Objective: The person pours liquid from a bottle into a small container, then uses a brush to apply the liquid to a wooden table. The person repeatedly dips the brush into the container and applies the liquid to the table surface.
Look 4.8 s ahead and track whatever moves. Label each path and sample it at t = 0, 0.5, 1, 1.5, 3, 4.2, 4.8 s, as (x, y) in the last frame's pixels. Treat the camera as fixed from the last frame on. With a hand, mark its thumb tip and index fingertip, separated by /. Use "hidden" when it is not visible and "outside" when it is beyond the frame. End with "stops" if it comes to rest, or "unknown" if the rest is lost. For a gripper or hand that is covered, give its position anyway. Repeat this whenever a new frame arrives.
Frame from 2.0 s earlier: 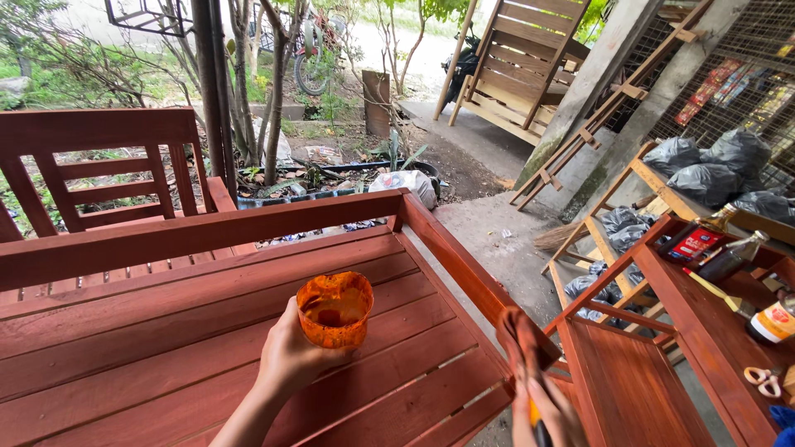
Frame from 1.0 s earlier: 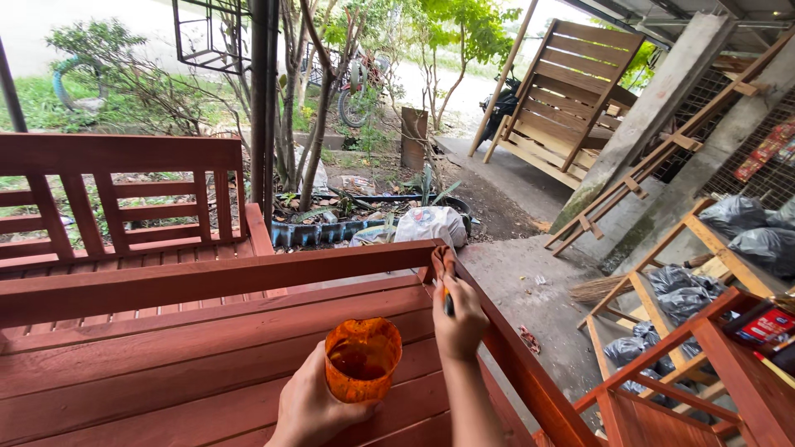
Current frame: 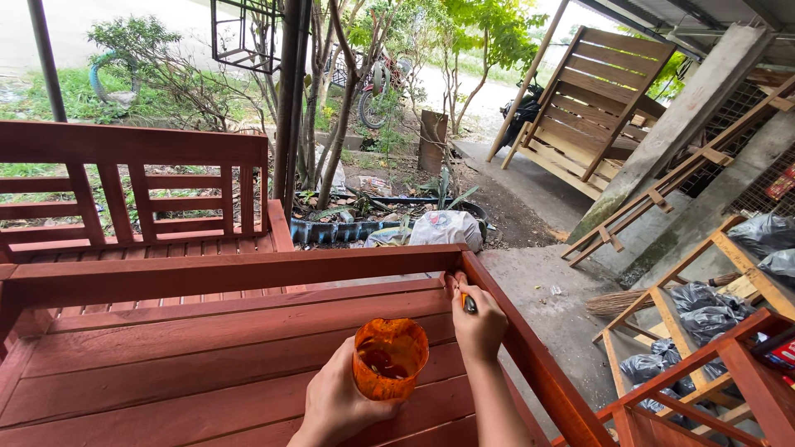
paintbrush with yellow and black handle: (460, 291) (484, 283) (471, 287) (426, 296) (458, 300) (480, 297) outside
right hand: (459, 289)/(464, 286) (483, 285)/(489, 285) (470, 289)/(475, 287) (425, 306)/(430, 303) (464, 296)/(466, 310) (472, 290)/(472, 284) outside

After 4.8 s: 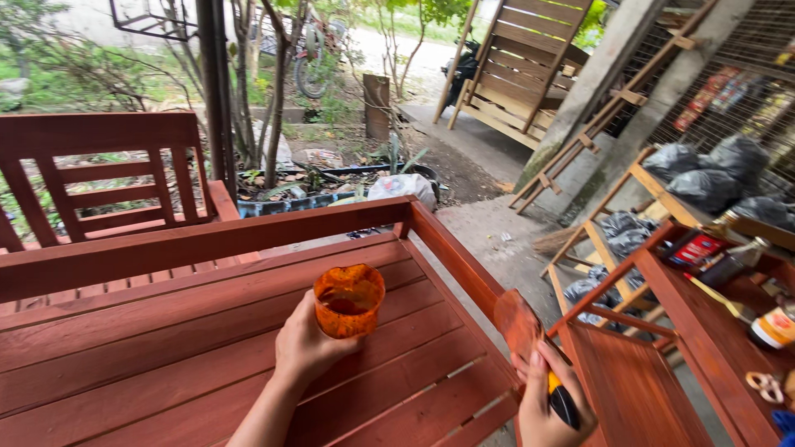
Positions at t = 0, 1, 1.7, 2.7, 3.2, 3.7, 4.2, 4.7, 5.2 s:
orange-stained plastic cup: (348, 300) (349, 306) (203, 321) (134, 363) (158, 356) (139, 366) (134, 368) (134, 363) (75, 392)
paintbrush with yellow and black handle: (538, 354) (425, 224) (306, 252) (403, 245) (234, 281) (358, 248) (404, 240) (238, 258) (86, 284)
left hand: (359, 335)/(335, 287) (366, 340)/(339, 289) (244, 345)/(178, 302) (188, 381)/(104, 351) (206, 374)/(127, 348) (194, 383)/(113, 345) (192, 386)/(110, 351) (190, 379)/(100, 357) (142, 400)/(28, 399)
right hand: (538, 360)/(539, 348) (421, 219)/(432, 207) (298, 254)/(307, 233) (400, 238)/(409, 232) (235, 288)/(234, 268) (357, 251)/(358, 239) (400, 235)/(412, 229) (232, 258)/(239, 240) (81, 288)/(74, 265)

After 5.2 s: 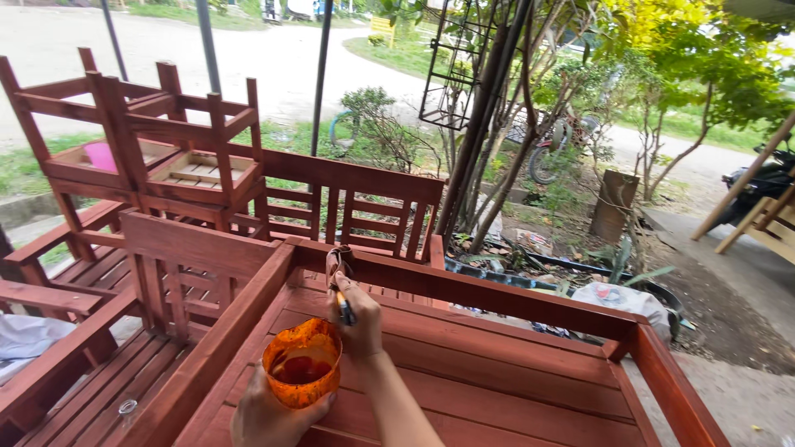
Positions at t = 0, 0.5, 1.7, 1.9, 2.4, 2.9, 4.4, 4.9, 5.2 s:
paintbrush with yellow and black handle: (339, 288) (482, 321) (458, 309) (404, 296) (378, 295) (463, 329) (347, 290) (349, 274) (322, 285)
right hand: (335, 290)/(339, 272) (479, 330)/(483, 309) (458, 317)/(457, 300) (402, 303)/(401, 288) (379, 304)/(370, 290) (466, 335)/(454, 321) (340, 293)/(337, 283) (347, 281)/(345, 270) (318, 286)/(313, 277)

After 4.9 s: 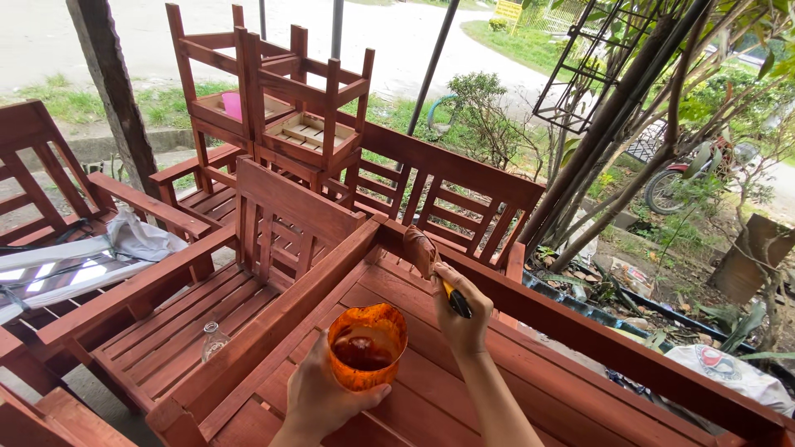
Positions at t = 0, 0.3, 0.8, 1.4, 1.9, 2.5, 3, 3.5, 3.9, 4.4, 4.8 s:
orange-stained plastic cup: (366, 346) (368, 346) (369, 344) (370, 341) (369, 342) (430, 362) (543, 425) outside outside (553, 411) (543, 422)
paintbrush with yellow and black handle: (439, 273) (407, 277) (412, 272) (445, 197) (478, 238) (718, 374) outside outside outside (715, 373) outside
left hand: (386, 389)/(350, 328) (387, 388)/(352, 328) (386, 384)/(351, 326) (387, 384)/(353, 320) (384, 386)/(350, 324) (449, 407)/(415, 341) outside/(525, 379) outside/(576, 420) outside/(595, 421) outside/(524, 370) outside/(517, 379)
right hand: (435, 280)/(436, 268) (403, 276)/(400, 266) (406, 269)/(402, 259) (446, 191)/(443, 192) (483, 230)/(484, 229) (728, 364)/(732, 363) outside outside outside (729, 369)/(727, 359) outside

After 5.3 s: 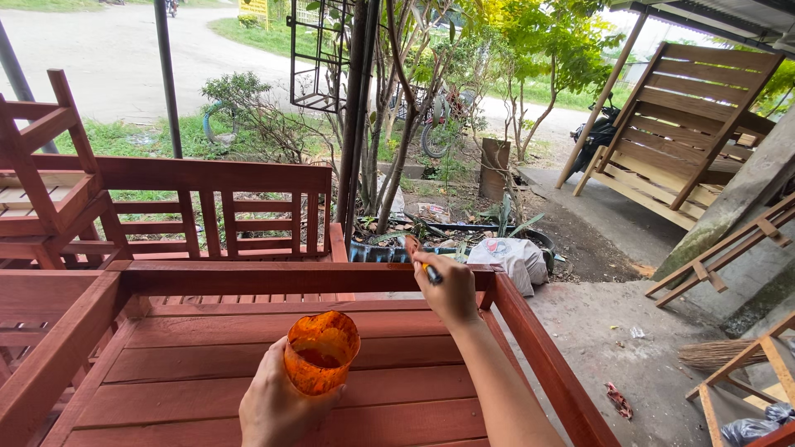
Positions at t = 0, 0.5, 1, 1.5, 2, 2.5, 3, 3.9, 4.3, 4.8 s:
orange-stained plastic cup: (320, 353) (320, 357) (300, 358) (228, 360) (209, 361) (206, 363) (199, 354) (191, 347) stops
paintbrush with yellow and black handle: (422, 261) (505, 252) (461, 258) (283, 243) (429, 253) (258, 254) (324, 252) (164, 232) (234, 234) (174, 234)
left hand: (342, 387)/(292, 335) (343, 394)/(286, 337) (324, 392)/(269, 341) (258, 391)/(197, 345) (246, 390)/(192, 355) (240, 393)/(189, 354) (233, 380)/(174, 350) (224, 373)/(163, 339) (221, 371)/(160, 339) (217, 370)/(158, 335)
right hand: (419, 266)/(419, 258) (498, 251)/(502, 246) (454, 258)/(454, 252) (280, 236)/(280, 232) (428, 250)/(426, 246) (255, 247)/(253, 244) (324, 250)/(319, 246) (158, 225)/(157, 227) (233, 229)/(230, 229) (171, 231)/(167, 228)

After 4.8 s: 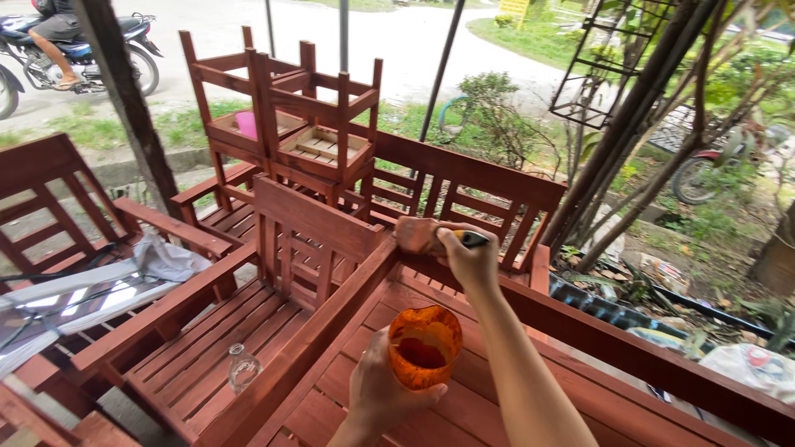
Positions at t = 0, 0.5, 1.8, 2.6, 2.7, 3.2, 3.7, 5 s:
orange-stained plastic cup: (424, 346) (413, 335) (420, 341) (422, 344) (423, 346) (425, 351) (451, 364) (427, 427)
paintbrush with yellow and black handle: (441, 237) (438, 231) (439, 232) (535, 275) (565, 287) (734, 369) (678, 384) (469, 419)
left hand: (440, 388)/(404, 325) (431, 373)/(386, 317) (439, 379)/(392, 324) (443, 383)/(397, 329) (447, 380)/(399, 333) (451, 393)/(404, 342) (468, 408)/(426, 333) outside/(400, 381)
right hand: (440, 234)/(437, 230) (440, 224)/(437, 221) (440, 225)/(438, 224) (540, 266)/(538, 262) (573, 277)/(572, 273) (745, 361)/(741, 354) (694, 384)/(682, 368) (458, 430)/(446, 413)

